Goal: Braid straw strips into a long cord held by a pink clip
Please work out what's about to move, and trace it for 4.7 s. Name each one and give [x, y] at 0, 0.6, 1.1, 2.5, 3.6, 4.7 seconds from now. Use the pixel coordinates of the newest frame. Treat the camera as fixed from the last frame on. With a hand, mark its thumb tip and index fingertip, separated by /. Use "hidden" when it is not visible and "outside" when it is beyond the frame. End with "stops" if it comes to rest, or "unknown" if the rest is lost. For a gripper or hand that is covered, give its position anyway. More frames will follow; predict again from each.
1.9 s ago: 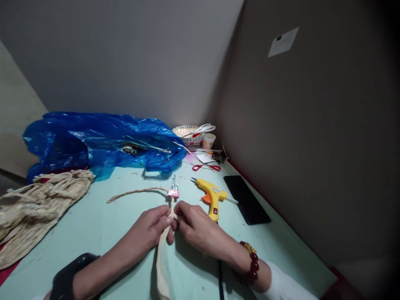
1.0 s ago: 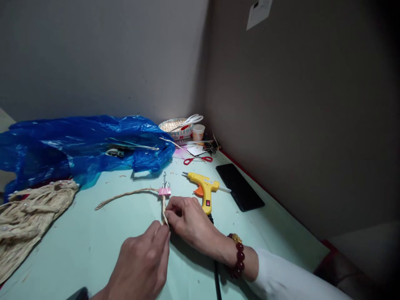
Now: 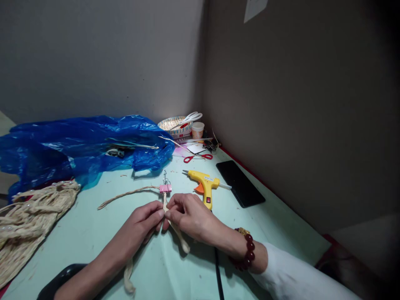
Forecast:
left hand: [169, 209]/[166, 222] [167, 213]/[155, 224] [167, 215]/[157, 225] [169, 241]/[173, 256] [166, 223]/[155, 233] [165, 223]/[163, 235]
right hand: [169, 213]/[166, 217] [169, 229]/[169, 229] [151, 236]/[161, 231] [166, 219]/[166, 234] [178, 227]/[183, 237] [163, 218]/[170, 232]

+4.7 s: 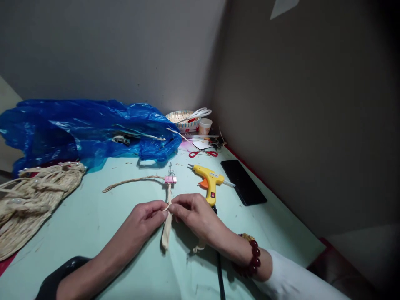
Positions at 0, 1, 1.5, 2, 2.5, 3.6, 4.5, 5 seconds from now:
left hand: [172, 211]/[169, 222] [166, 205]/[166, 209] [170, 208]/[171, 210] [171, 212]/[159, 221] [173, 211]/[162, 224] [169, 240]/[173, 251] [178, 215]/[173, 227] [172, 216]/[161, 231]
right hand: [170, 206]/[175, 221] [168, 208]/[167, 226] [174, 214]/[171, 228] [177, 214]/[182, 228] [169, 249]/[163, 244] [175, 214]/[172, 224] [177, 216]/[173, 224] [179, 222]/[182, 234]

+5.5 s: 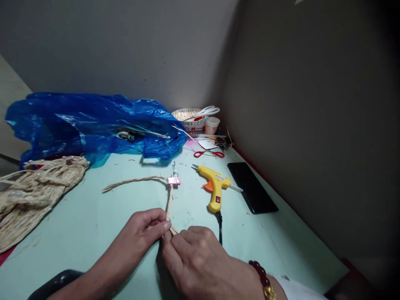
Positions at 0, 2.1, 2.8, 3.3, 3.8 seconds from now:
braided straw cord: [171, 193] hidden [168, 180] [168, 178] [165, 178]
pink binder clip: [174, 180] [173, 175] [172, 169] [171, 168] [167, 169]
right hand: [169, 257]/[166, 258] [174, 170]/[174, 174] [175, 168]/[177, 162] [174, 168]/[179, 160] [172, 169]/[170, 169]

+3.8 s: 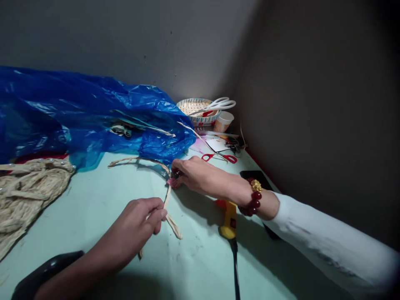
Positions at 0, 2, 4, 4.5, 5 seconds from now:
braided straw cord: [169, 192] [167, 207] hidden hidden hidden
pink binder clip: [171, 181] [172, 194] stops
flat straw strip: [154, 128] [154, 128] [139, 126] [137, 123] [161, 154]
right hand: [177, 180]/[175, 179] [193, 251]/[188, 250] [145, 138]/[147, 129] [143, 130]/[148, 126] [180, 171]/[179, 180]

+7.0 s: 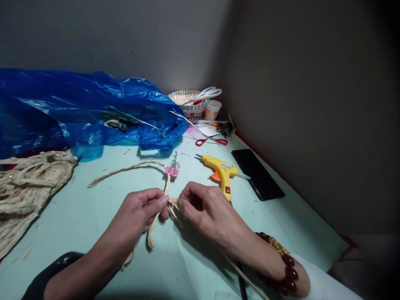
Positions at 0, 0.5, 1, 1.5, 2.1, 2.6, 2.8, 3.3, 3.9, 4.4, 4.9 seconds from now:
braided straw cord: [168, 182] [170, 182] [169, 181] [170, 182] [172, 182] [175, 182] [174, 182] [175, 183] [173, 183] [174, 183] [177, 184]
flat straw strip: [224, 256] [216, 267] [215, 251] [233, 271] [225, 272] [216, 267] [209, 262] [209, 264] [210, 266] [223, 263] [224, 260]
left hand: [174, 197]/[167, 215] [176, 199]/[171, 210] [179, 204]/[173, 207] [176, 201]/[174, 212] [176, 203]/[172, 210] [180, 205]/[176, 209] [177, 203]/[174, 211] [175, 204]/[173, 209] [174, 224]/[178, 224] [179, 241]/[183, 233] [184, 204]/[182, 210]
right hand: [181, 201]/[184, 212] [180, 207]/[185, 215] [174, 208]/[171, 218] [176, 204]/[174, 216] [180, 206]/[181, 213] [182, 208]/[188, 214] [181, 207]/[183, 215] [182, 206]/[187, 216] [180, 206]/[181, 217] [179, 205]/[179, 216] [179, 206]/[182, 216]

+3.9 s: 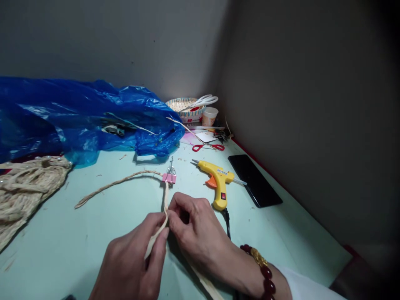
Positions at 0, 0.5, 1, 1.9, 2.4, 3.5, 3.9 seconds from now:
flat straw strip: [201, 279] [215, 276] [217, 272] [238, 280] [175, 216] [150, 264] [151, 265]
left hand: [166, 233]/[170, 233] [170, 250]/[176, 242] [176, 210]/[174, 217] [173, 213]/[167, 222] [172, 212]/[164, 221] [173, 212]/[169, 216] [171, 211]/[167, 210]
right hand: [173, 213]/[173, 225] [172, 212]/[170, 223] [172, 213]/[174, 223] [170, 209]/[178, 224] [176, 215]/[179, 227] [166, 214]/[169, 229] [165, 216]/[172, 228]

